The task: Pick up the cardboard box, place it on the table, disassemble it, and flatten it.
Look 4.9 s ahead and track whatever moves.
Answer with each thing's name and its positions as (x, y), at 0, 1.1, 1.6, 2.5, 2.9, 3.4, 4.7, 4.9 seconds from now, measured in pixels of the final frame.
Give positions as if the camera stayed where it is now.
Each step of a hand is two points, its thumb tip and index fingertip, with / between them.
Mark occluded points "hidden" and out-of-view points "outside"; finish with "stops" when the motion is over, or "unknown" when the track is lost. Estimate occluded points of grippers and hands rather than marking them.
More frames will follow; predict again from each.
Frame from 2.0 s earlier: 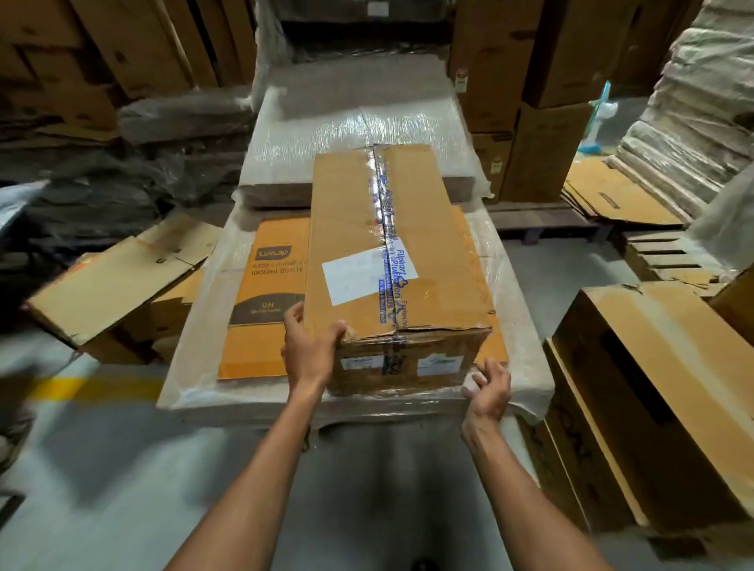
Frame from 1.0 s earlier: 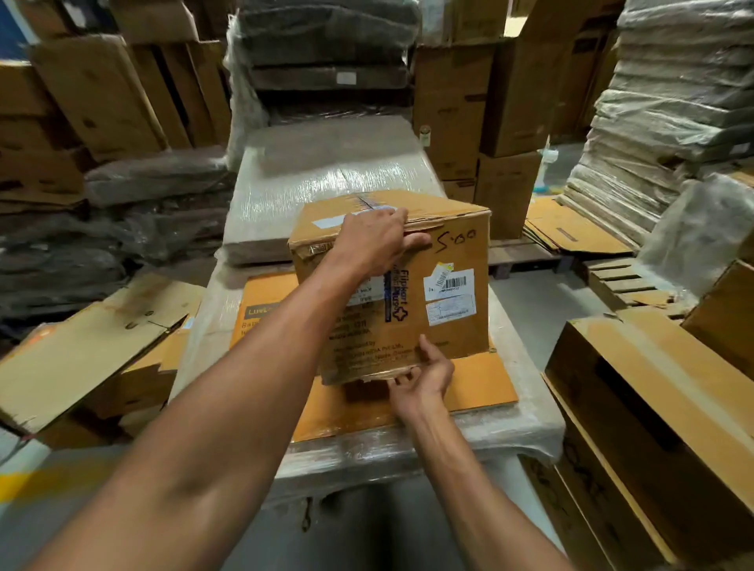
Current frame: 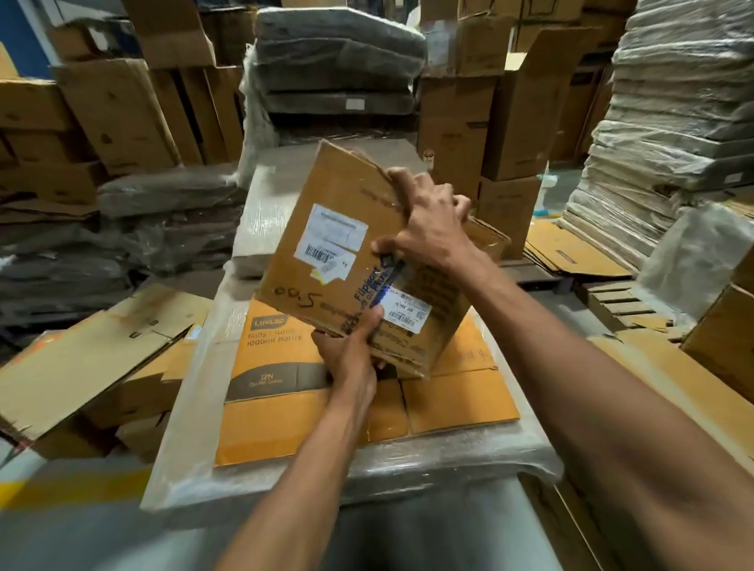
brown boAt cardboard box with labels and printed tape: (375, 259) (376, 301) (376, 308) (378, 308) (379, 309) (390, 325) (364, 326) (378, 333)
left hand: (383, 316)/(344, 315) (363, 340)/(365, 331) (378, 322)/(364, 296) (387, 322)/(378, 299) (398, 314)/(389, 307) (447, 433)/(426, 372) (316, 353)/(268, 332) (315, 372)/(292, 352)
right hand: (366, 243)/(387, 176) (380, 375)/(376, 347) (375, 323)/(375, 305) (382, 290)/(387, 291) (413, 260)/(404, 265) (402, 328)/(398, 305) (403, 379)/(397, 331) (398, 358)/(396, 328)

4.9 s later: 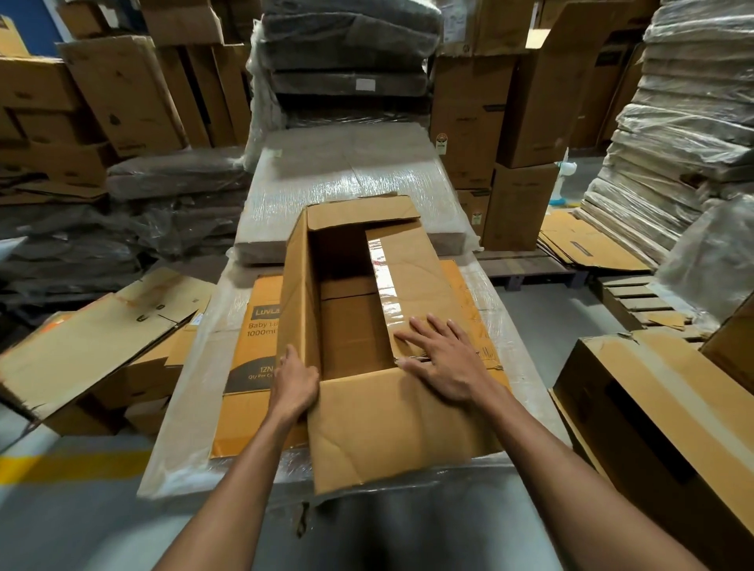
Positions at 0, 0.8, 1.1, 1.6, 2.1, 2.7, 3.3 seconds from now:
brown boAt cardboard box with labels and printed tape: (377, 330) (379, 317) (363, 310) (414, 329) (414, 331) (415, 344) (413, 336)
left hand: (311, 368)/(288, 346) (307, 343)/(305, 327) (325, 318)/(319, 278) (392, 375)/(375, 359) (323, 327)/(301, 293) (271, 349)/(249, 313) (260, 343)/(246, 324)
right hand: (396, 358)/(396, 325) (327, 333)/(328, 329) (425, 331)/(409, 315) (423, 369)/(430, 356) (384, 373)/(389, 363) (367, 358)/(388, 362) (343, 272)/(363, 238)

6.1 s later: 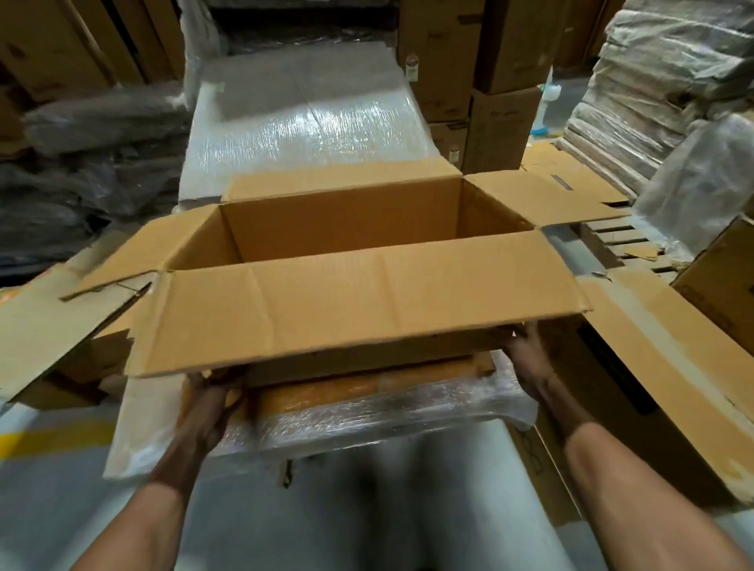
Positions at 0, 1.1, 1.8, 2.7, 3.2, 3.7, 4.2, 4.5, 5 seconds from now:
brown boAt cardboard box with labels and printed tape: (359, 271) (325, 324) (331, 326) (329, 322) (319, 321) (313, 295) (320, 316) (321, 308) (319, 288)
left hand: (243, 383)/(226, 361) (146, 361)/(149, 357) (192, 327)/(165, 343) (260, 321)/(176, 295) (262, 327)/(174, 298) (264, 332)/(169, 298) (266, 328)/(172, 297) (262, 324)/(169, 292) (249, 303)/(167, 274)
right hand: (485, 334)/(501, 313) (487, 300)/(490, 286) (459, 277)/(483, 280) (442, 283)/(472, 251) (305, 278)/(315, 234) (298, 194)/(291, 133) (324, 207)/(305, 178) (323, 215)/(300, 164) (348, 263)/(339, 232)

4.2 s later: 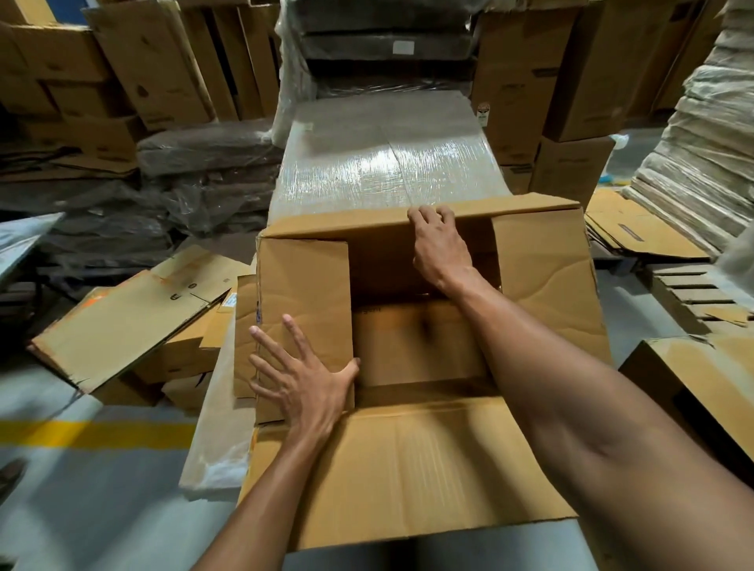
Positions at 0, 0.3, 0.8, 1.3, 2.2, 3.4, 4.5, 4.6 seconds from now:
brown boAt cardboard box with labels and printed tape: (418, 353) (421, 345) (427, 326) (431, 325) (437, 323) (495, 278) (483, 349) (480, 357)
left hand: (364, 359)/(284, 319) (363, 355)/(283, 315) (362, 335)/(286, 297) (366, 329)/(291, 295) (371, 321)/(292, 292) (370, 288)/(366, 268) (485, 340)/(513, 343) (507, 335)/(523, 347)
right hand: (431, 246)/(415, 217) (430, 253)/(414, 204) (455, 304)/(447, 272) (540, 316)/(560, 277) (581, 334)/(621, 291) (618, 345)/(609, 334) (550, 244)/(538, 265) (557, 247)/(545, 271)

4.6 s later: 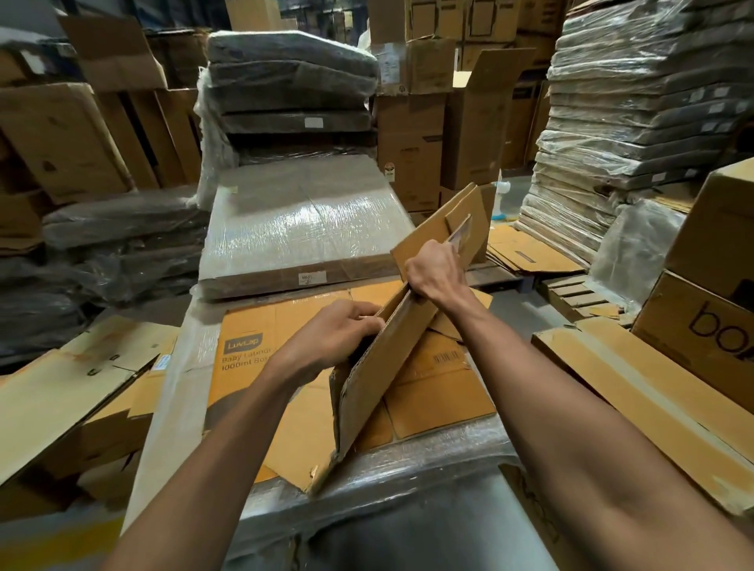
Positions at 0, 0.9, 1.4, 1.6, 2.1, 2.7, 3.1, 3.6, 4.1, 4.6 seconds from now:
brown boAt cardboard box with labels and printed tape: (386, 347) (412, 240) (400, 328) (398, 370) (377, 344) (354, 364) (342, 370) (406, 344) stops
left hand: (388, 314)/(402, 323) (377, 259)/(370, 246) (298, 273)/(295, 272) (285, 336)/(295, 343) (348, 413)/(340, 401) (262, 434)/(262, 434) (252, 446)/(253, 446) (321, 448)/(331, 459) (536, 391)/(543, 397) outside
right hand: (425, 258)/(419, 276) (428, 350)/(421, 351) (457, 356)/(447, 371) (455, 405)/(463, 419) (384, 377)/(398, 381) (384, 405)/(380, 408) (367, 415)/(362, 413) (395, 440)/(389, 431) (627, 383)/(617, 370) outside

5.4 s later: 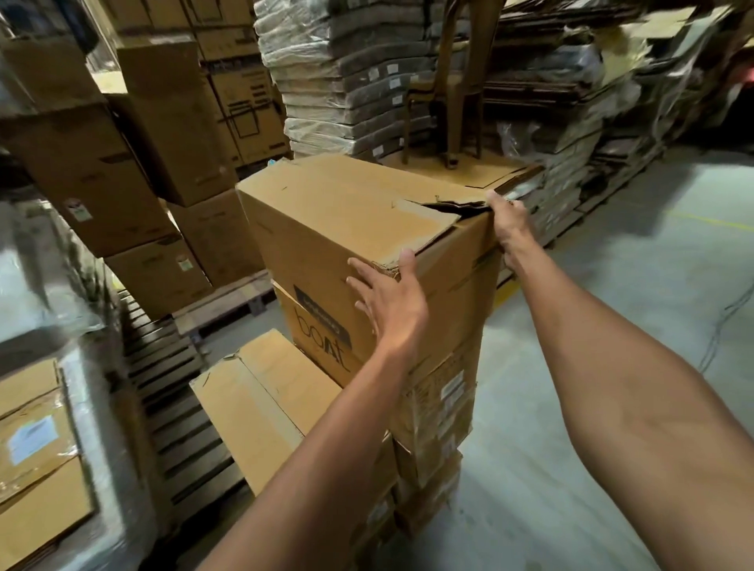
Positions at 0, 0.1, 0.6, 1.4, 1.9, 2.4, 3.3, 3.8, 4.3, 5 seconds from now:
brown Crompton ceiling fan cardboard box: (371, 253) (369, 254) (349, 261) outside outside outside outside outside outside outside
left hand: (403, 248)/(348, 261) (400, 247)/(344, 258) (270, 205)/(259, 213) outside unknown
right hand: (492, 187)/(502, 203) (488, 188)/(506, 201) (431, 193)/(456, 204) outside outside outside outside outside outside outside

